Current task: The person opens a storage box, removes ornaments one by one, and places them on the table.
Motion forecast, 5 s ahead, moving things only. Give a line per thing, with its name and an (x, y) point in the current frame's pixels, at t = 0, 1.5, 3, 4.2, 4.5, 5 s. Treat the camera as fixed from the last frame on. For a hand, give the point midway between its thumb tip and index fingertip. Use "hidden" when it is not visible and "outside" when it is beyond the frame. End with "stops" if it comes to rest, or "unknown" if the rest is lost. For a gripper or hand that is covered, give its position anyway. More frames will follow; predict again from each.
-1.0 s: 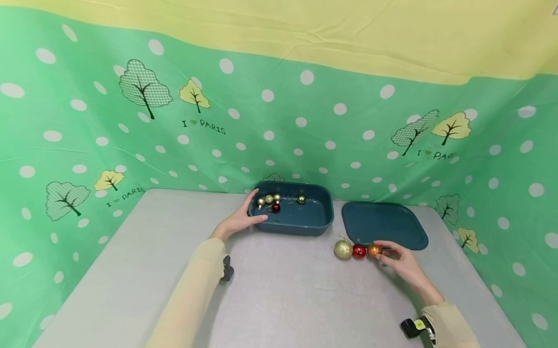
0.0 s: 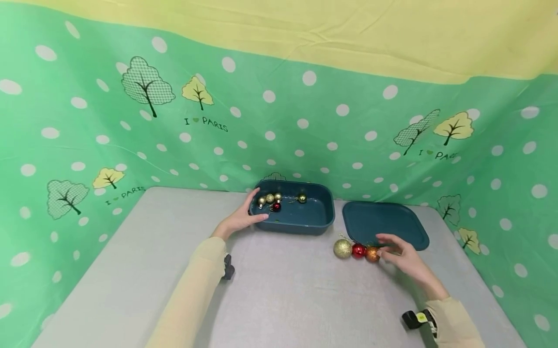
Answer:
right hand: (377, 245) (325, 219) (288, 207) (271, 202) (269, 208) (271, 212)

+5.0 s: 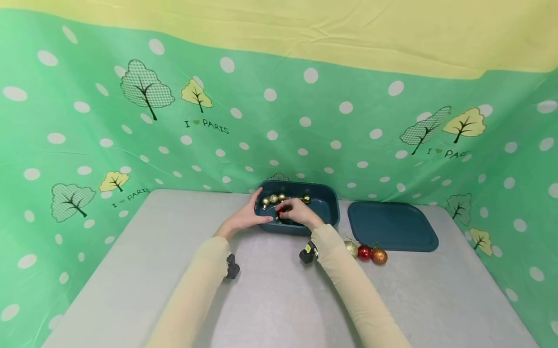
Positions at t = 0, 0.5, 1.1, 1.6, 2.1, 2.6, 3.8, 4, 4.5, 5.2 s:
small dark red ornament: (282, 212) (283, 205) (292, 201) (297, 205) (309, 207) (327, 218) (369, 235) (377, 235) (394, 242) (396, 252)
right hand: (274, 214) (275, 205) (286, 202) (290, 205) (305, 208) (321, 219) (366, 236) (374, 237) (391, 242) (390, 253)

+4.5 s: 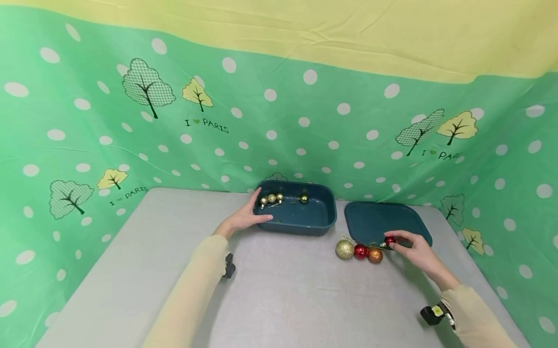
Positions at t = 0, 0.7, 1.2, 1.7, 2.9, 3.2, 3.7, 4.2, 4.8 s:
small dark red ornament: (390, 241) (391, 251) (388, 250) (391, 257) (386, 250) stops
right hand: (386, 240) (386, 252) (384, 252) (389, 246) (385, 252) (381, 248) (382, 249) (381, 238) (350, 215)

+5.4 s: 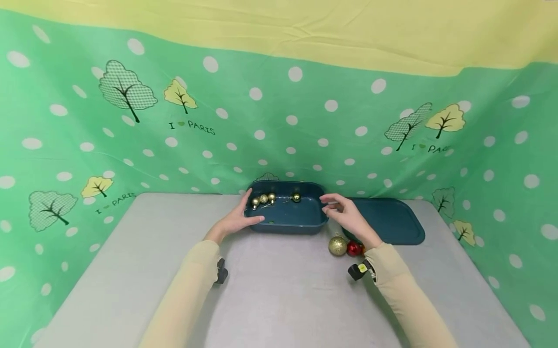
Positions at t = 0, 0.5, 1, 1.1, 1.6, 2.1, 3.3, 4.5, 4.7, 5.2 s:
small shiny gold ornament: (296, 198) (296, 198) (296, 197) (295, 198) (295, 198) (292, 200) (286, 205) (306, 211) (311, 217) (326, 225)
right hand: (320, 204) (304, 197) (297, 195) (296, 195) (294, 194) (289, 200) (280, 206) (301, 213) (306, 218) (321, 225)

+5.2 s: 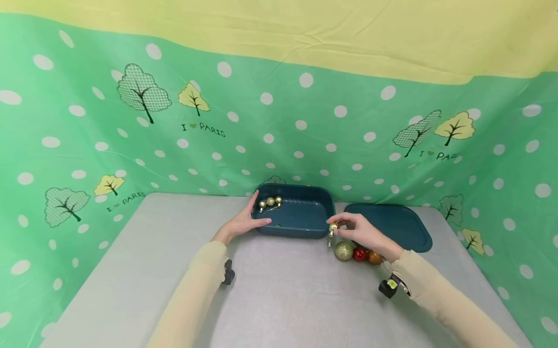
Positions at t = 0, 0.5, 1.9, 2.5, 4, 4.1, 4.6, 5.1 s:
small shiny gold ornament: (333, 228) (354, 232) (398, 253) (396, 255) stops
right hand: (328, 229) (349, 232) (395, 254) (396, 252) (326, 223) (322, 222) (303, 215) (280, 208)

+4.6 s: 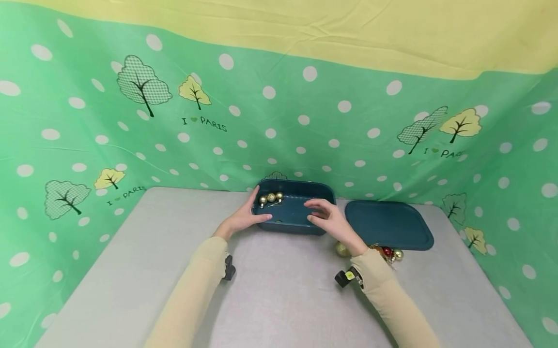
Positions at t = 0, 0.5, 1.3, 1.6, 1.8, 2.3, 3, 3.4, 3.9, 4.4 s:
small pale gold ornament: (263, 199) (263, 199) (263, 199) (263, 199) (263, 199) (262, 202) (262, 206) (262, 206) (265, 201) (275, 204)
right hand: (305, 212) (281, 204) (257, 202) (255, 201) (256, 201) (256, 204) (255, 210) (255, 208) (261, 201) (272, 204)

